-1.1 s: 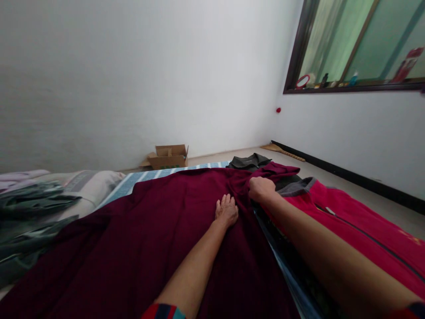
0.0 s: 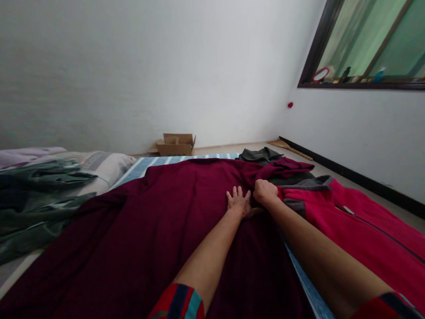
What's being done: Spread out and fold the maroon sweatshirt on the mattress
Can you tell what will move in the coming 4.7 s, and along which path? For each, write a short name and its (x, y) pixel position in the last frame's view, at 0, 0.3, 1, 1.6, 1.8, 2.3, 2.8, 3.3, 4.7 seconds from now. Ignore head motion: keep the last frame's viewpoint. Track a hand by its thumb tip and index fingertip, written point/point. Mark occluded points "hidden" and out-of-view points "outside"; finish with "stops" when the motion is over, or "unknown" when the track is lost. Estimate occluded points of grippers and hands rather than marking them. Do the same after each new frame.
maroon sweatshirt: hidden (198, 220) (195, 225) (199, 227) (199, 232) (205, 234) (202, 225) (203, 224) (200, 220)
left hand: (259, 207)/(249, 191) (267, 213)/(258, 197) (276, 234)/(276, 215) (286, 248)/(278, 228) (288, 251)/(278, 232) (105, 246)/(115, 250) (123, 224)/(114, 237) (114, 232)/(114, 233) (121, 209)/(117, 208)

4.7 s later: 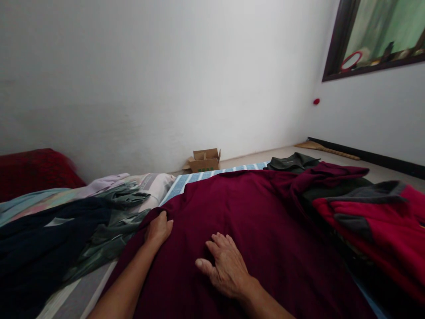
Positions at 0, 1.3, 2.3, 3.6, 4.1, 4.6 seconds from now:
left hand: (171, 220)/(169, 219) (233, 194)/(230, 187) (229, 210)/(222, 203) (202, 268)/(201, 248) (200, 267)/(198, 247) (198, 266)/(196, 248)
right hand: (200, 261)/(206, 244) (237, 199)/(239, 190) (255, 203)/(260, 199) (294, 259)/(296, 235) (304, 252)/(297, 236) unknown

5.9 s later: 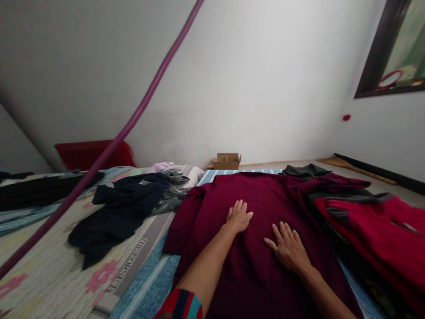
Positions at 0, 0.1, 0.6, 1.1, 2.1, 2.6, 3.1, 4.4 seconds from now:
left hand: (251, 214)/(245, 205) (256, 217)/(247, 207) (261, 226)/(247, 214) (263, 231)/(250, 217) (262, 226)/(248, 216) (268, 216)/(259, 206) (268, 216)/(258, 206) (275, 210)/(265, 201)
right hand: (267, 241)/(274, 226) (268, 242)/(273, 227) (272, 248)/(270, 237) (271, 246)/(271, 233) unknown

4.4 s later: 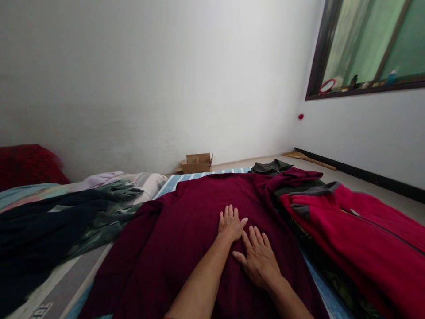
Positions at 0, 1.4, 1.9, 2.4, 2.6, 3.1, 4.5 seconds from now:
right hand: (233, 251)/(242, 232) (243, 251)/(256, 233) (251, 249)/(256, 233) (241, 218)/(246, 209) (240, 217)/(247, 209) (246, 213)/(254, 206) (247, 211)/(253, 204)

